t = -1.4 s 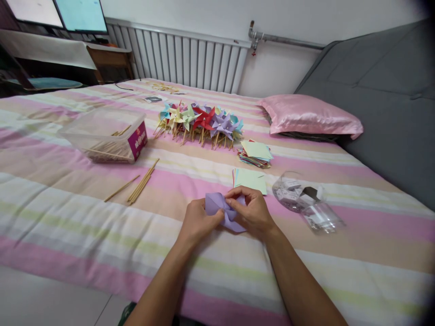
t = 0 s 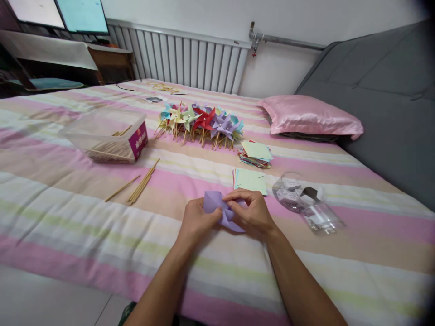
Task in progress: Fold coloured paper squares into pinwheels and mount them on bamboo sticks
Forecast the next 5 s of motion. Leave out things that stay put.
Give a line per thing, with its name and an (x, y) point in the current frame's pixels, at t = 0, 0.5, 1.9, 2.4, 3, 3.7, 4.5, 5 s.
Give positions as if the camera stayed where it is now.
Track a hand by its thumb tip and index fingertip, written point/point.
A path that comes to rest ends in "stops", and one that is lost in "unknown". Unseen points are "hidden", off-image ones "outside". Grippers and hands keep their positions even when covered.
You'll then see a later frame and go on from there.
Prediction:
purple paper pinwheel: (221, 209) (220, 208) (222, 219) (228, 227) (233, 217) (232, 194) (233, 201) (221, 198)
left hand: (218, 211)/(219, 213) (220, 209)/(218, 213) (220, 202)/(224, 203) (230, 223)/(226, 223) (233, 213)/(230, 214) (234, 193)/(228, 194) (238, 200)/(229, 206) (224, 196)/(220, 199)
right hand: (229, 203)/(222, 202) (228, 203)/(223, 202) (228, 218)/(222, 196) (234, 226)/(223, 200) (236, 215)/(229, 191) (235, 193)/(233, 182) (234, 198)/(233, 181) (233, 198)/(236, 176)

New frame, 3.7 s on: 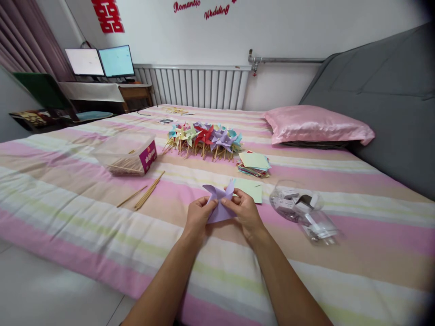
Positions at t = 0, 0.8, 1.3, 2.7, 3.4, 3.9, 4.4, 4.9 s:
purple paper pinwheel: (220, 201) (221, 207) (210, 204) (208, 198) (213, 196) (214, 196) (204, 193) (204, 192)
left hand: (222, 200)/(218, 201) (224, 206)/(217, 211) (213, 202)/(209, 205) (210, 199)/(208, 203) (212, 200)/(211, 204) (211, 201)/(211, 205) (206, 197)/(203, 198) (206, 196)/(203, 198)
right hand: (221, 199)/(224, 190) (220, 203)/(224, 189) (218, 203)/(225, 184) (212, 203)/(213, 208) (213, 203)/(217, 211) (212, 203)/(214, 210) (235, 190)/(236, 186) (264, 186)/(266, 182)

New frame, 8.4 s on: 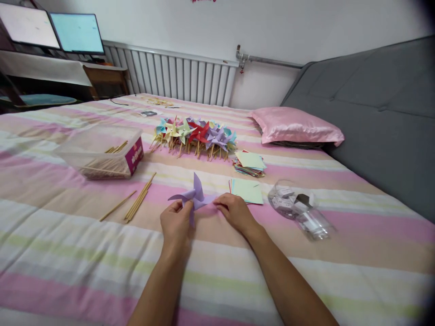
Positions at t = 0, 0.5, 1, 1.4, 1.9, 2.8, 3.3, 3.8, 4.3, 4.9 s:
purple paper pinwheel: (194, 197) (193, 197) (209, 198) (210, 198) (211, 199) (214, 201) stops
left hand: (195, 201)/(193, 201) (195, 200)/(195, 202) (209, 205)/(209, 208) (212, 205)/(208, 213) (212, 206)/(211, 211) (211, 209)/(212, 209) stops
right hand: (218, 205)/(212, 205) (223, 199)/(220, 201) (213, 211)/(211, 213) (213, 208)/(211, 208) (212, 210)/(212, 210) (212, 207)/(212, 201) (212, 208)/(211, 203) stops

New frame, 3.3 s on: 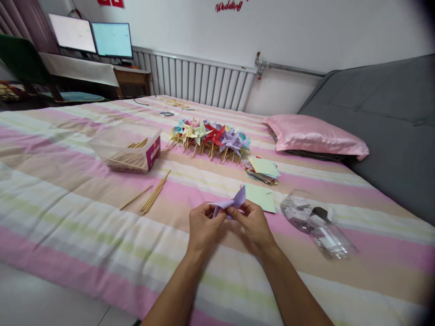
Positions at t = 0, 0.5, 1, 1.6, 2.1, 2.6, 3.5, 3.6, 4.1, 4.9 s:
purple paper pinwheel: (230, 203) (231, 204) (231, 204) (231, 204) (231, 205) (233, 204) (231, 208) (229, 210) (224, 213) (232, 212)
left hand: (226, 210)/(227, 208) (225, 211)/(226, 212) (226, 211)/(227, 212) (227, 212)/(228, 211) (226, 213)/(228, 212) (228, 214)/(230, 214) (230, 210)/(224, 202) (228, 205)/(224, 206) (215, 196)/(221, 208) (134, 203)/(135, 202)
right hand: (226, 208)/(225, 203) (226, 208)/(225, 205) (226, 209)/(224, 206) (227, 209)/(225, 206) (227, 211)/(225, 208) (227, 208)/(227, 209) (225, 213)/(224, 210) (224, 215)/(222, 214) (224, 217)/(222, 214) (231, 213)/(230, 210)

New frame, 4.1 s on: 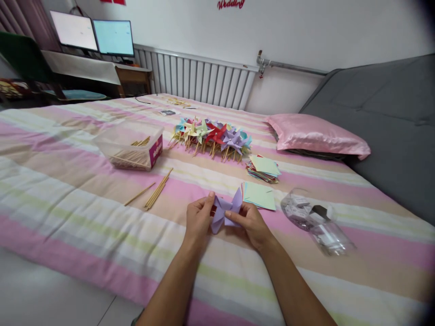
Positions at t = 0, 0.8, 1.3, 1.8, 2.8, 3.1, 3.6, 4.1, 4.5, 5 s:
purple paper pinwheel: (226, 209) (234, 208) (233, 207) (233, 207) (233, 207) (233, 207) (239, 203) (262, 202) stops
bamboo stick: hidden hidden hidden hidden (163, 185) (163, 184) (197, 181) (237, 198) (239, 201) (243, 201)
left hand: (217, 192)/(223, 205) (138, 199)/(140, 198) (141, 196)/(137, 192) (152, 202)/(151, 202) (146, 199)/(147, 202) (151, 192)/(153, 191) (190, 193)/(193, 195) (225, 207)/(226, 213) (226, 208)/(228, 215) (231, 211)/(232, 218)
right hand: (226, 213)/(224, 210) (233, 209)/(231, 206) (232, 209)/(230, 206) (232, 209)/(229, 206) (231, 209)/(229, 207) (231, 209)/(230, 207) (238, 205)/(236, 203) (261, 202)/(258, 204) stops

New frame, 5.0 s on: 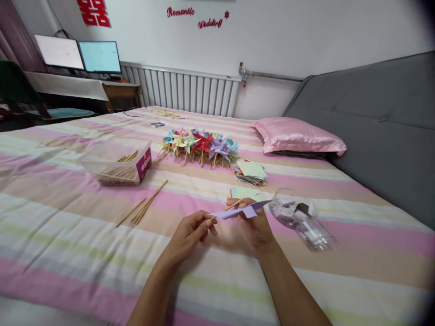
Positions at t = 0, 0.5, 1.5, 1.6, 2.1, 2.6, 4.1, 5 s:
left hand: (215, 220)/(217, 226) (214, 221)/(217, 226) (212, 221)/(216, 226) (213, 221)/(216, 226) (214, 222)/(217, 227) (214, 223)/(217, 229) (214, 224)/(218, 237) (213, 224)/(218, 236)

